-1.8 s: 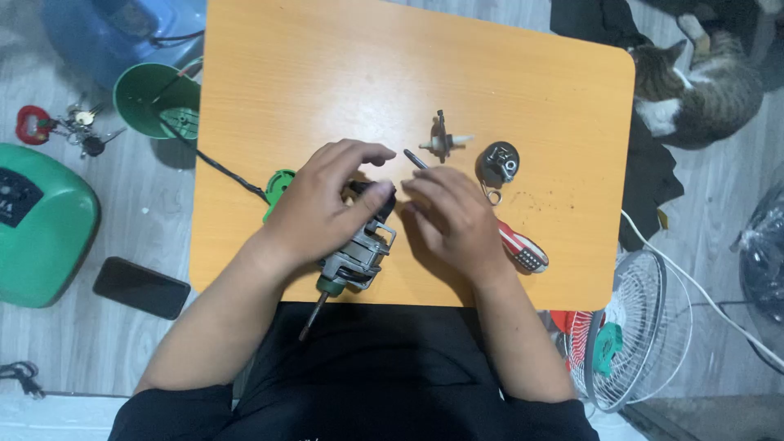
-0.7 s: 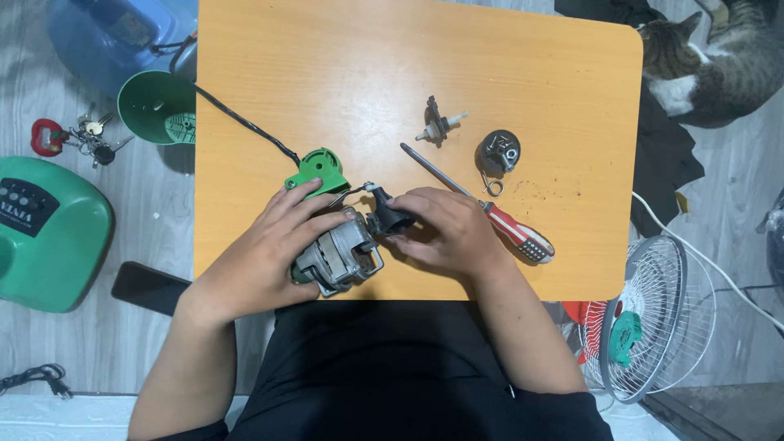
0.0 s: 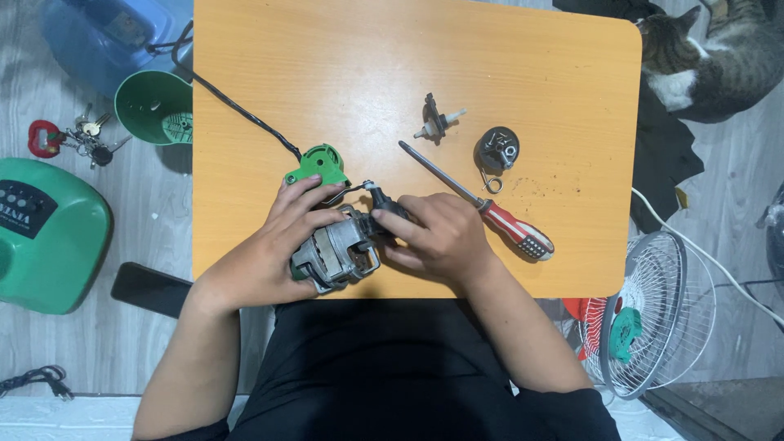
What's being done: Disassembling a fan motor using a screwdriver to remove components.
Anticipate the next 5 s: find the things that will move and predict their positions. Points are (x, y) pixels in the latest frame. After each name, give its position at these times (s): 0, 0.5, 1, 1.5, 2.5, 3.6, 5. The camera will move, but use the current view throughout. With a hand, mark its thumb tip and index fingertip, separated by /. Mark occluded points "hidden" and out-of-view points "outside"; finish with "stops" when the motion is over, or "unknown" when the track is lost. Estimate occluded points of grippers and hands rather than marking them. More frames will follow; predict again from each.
grey metal fan motor with green bracket and cord: (334, 254) (336, 254) (332, 253) (328, 256) (332, 296) (314, 304) (363, 253)
black plastic gearbox housing: (387, 216) (388, 216) (388, 217) (388, 220) (404, 251) (426, 271) (544, 223)
left hand: (320, 286)/(345, 215) (324, 287)/(346, 216) (319, 286)/(345, 217) (308, 285)/(338, 223) (300, 330)/(350, 268) (284, 357)/(340, 248) (296, 354)/(400, 184)
right hand: (379, 232)/(378, 208) (386, 231)/(393, 206) (389, 231)/(392, 210) (384, 233)/(397, 212) (410, 257)/(420, 246) (399, 313)/(405, 239) (405, 315)/(546, 153)

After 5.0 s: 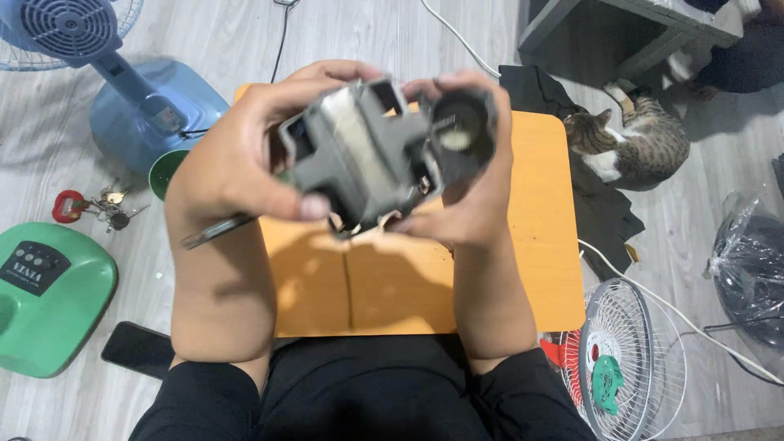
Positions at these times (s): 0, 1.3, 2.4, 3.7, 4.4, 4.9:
grey metal fan motor with green bracket and cord: (358, 154) (402, 96) (382, 195) (381, 183) (347, 194) (364, 147)
black plastic gearbox housing: (461, 126) (510, 141) (494, 262) (479, 260) (485, 244) (493, 235)
left hand: (314, 217)/(379, 119) (373, 150)/(382, 87) (361, 224)/(375, 89) (370, 270)/(388, 64) (357, 258)/(369, 71) (363, 251)/(366, 78)
right hand: (388, 221)/(450, 81) (520, 183)/(537, 111) (493, 327)/(520, 258) (456, 319)/(517, 248) (474, 301)/(525, 234) (484, 289)/(541, 230)

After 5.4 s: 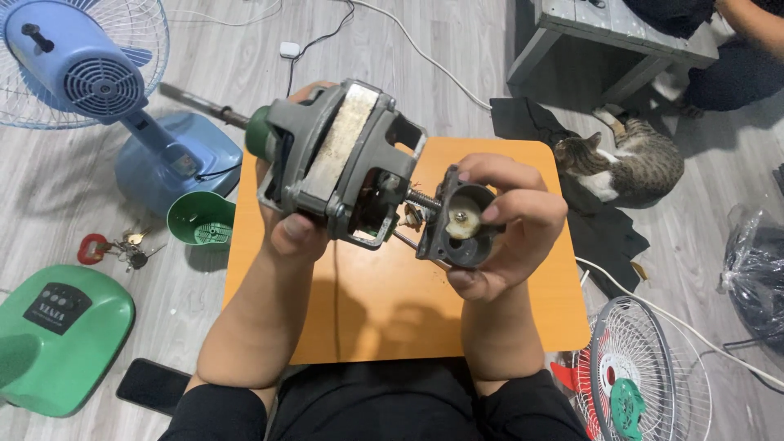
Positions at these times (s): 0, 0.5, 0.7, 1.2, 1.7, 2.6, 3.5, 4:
grey metal fan motor with green bracket and cord: (343, 159) (373, 175) (370, 162) (371, 169) (358, 211) (348, 172) (347, 113) (361, 134)
black plastic gearbox housing: (462, 223) (470, 220) (466, 221) (461, 218) (455, 259) (456, 234) (427, 132) (438, 155)
left hand: (350, 242)/(342, 107) (359, 251)/(352, 116) (333, 208)/(350, 139) (332, 196)/(368, 138) (328, 172)/(353, 125) (309, 191)/(330, 128) (367, 151)/(313, 78) (372, 190)/(321, 73)
right hand: (450, 269)/(498, 214) (453, 257)/(480, 198) (431, 265)/(471, 213) (432, 264)/(474, 198) (428, 306)/(488, 244) (436, 280)/(487, 235) (428, 189)/(481, 168) (382, 207)/(441, 168)

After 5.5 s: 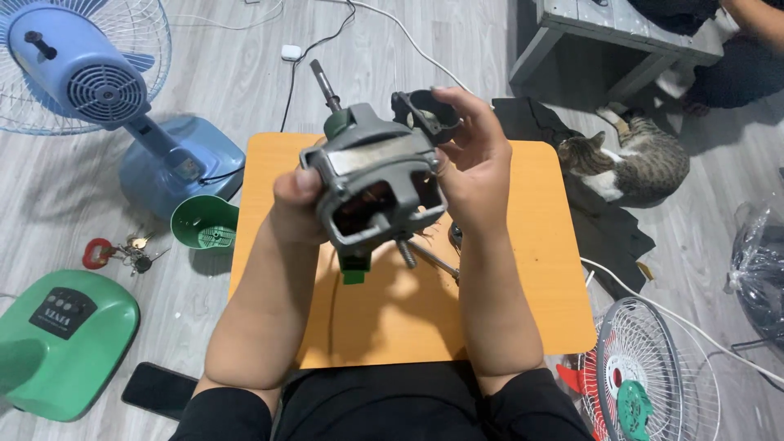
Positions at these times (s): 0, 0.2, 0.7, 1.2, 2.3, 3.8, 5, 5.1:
grey metal fan motor with green bracket and cord: (374, 181) (362, 191) (86, 240) (217, 211) (296, 195) (346, 239) (286, 218) (282, 217)
black plastic gearbox housing: (429, 116) (421, 110) (56, 48) (128, 27) (262, 110) hidden (273, 177) (271, 177)
screwdriver with red and white handle: (456, 274) (456, 274) (456, 274) (456, 274) (455, 283) (457, 282) (459, 316) (469, 323)
left hand: (311, 184)/(383, 139) (305, 215)/(347, 120) (256, 218)/(286, 97) (232, 262)/(233, 101) (311, 240)/(277, 142) (358, 246)/(332, 231) (286, 247)/(255, 207) (273, 240)/(252, 209)
right hand: (420, 153)/(438, 93) (471, 154)/(472, 81) (462, 186)/(466, 147) (445, 201)/(445, 175) (461, 315)/(474, 286) (503, 308)/(526, 305) (528, 312)/(532, 300) (545, 302)/(537, 285)

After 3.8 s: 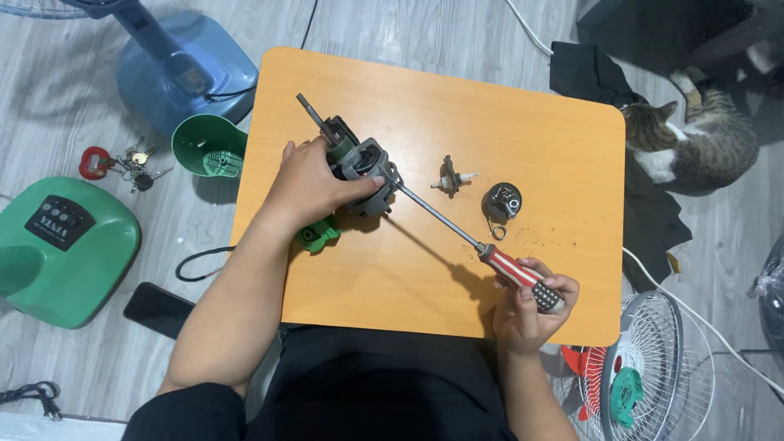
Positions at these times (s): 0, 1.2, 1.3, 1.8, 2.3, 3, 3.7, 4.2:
grey metal fan motor with green bracket and cord: (363, 175) (295, 152) (289, 150) (306, 203) (305, 237) (328, 193) (302, 171) (324, 187)
black plastic gearbox housing: hidden (280, 91) (277, 90) (344, 133) (394, 215) (407, 206) (357, 114) (338, 99)
screwdriver with red and white handle: (484, 251) (478, 288) (490, 301) (425, 259) (443, 240) (444, 246) (384, 241) (416, 224)
left hand: (376, 188)/(347, 161) (292, 196)/(254, 128) (276, 183)/(250, 130) (258, 232)/(310, 145) (268, 213)/(369, 189) (285, 198)/(336, 143) (297, 209)/(250, 139) (295, 225)/(299, 133)
right hand: (527, 285)/(552, 286) (554, 295)/(562, 281) (578, 291)/(574, 270) (370, 282)/(397, 215) (379, 253)/(396, 173) (405, 242)/(422, 187) (336, 273)/(355, 200) (374, 230)/(401, 175)

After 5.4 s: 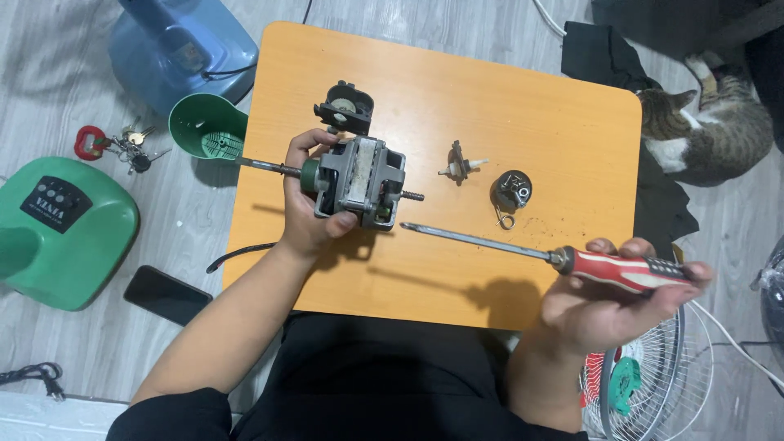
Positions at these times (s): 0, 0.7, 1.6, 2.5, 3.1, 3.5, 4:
grey metal fan motor with green bracket and cord: (359, 181) (364, 188) (363, 187) (358, 190) (369, 197) (371, 193) (380, 201)
black plastic gearbox housing: (345, 108) (351, 112) (350, 113) (357, 110) (363, 113) (362, 110) (369, 111)
screwdriver with red and white handle: (557, 257) (525, 246) (525, 249) (518, 269) (528, 265) (532, 267) (545, 262)
left hand: (353, 218)/(330, 138) (359, 225)/(340, 149) (357, 222)/(340, 152) (355, 228)/(339, 154) (367, 238)/(348, 164) (370, 234)/(348, 159) (380, 246)/(355, 167)
right hand: (679, 295)/(699, 268) (643, 277)/(651, 251) (636, 280)/(647, 257) (602, 326)/(631, 317) (683, 324)/(625, 240) (647, 329)/(657, 263) (642, 309)/(675, 244)

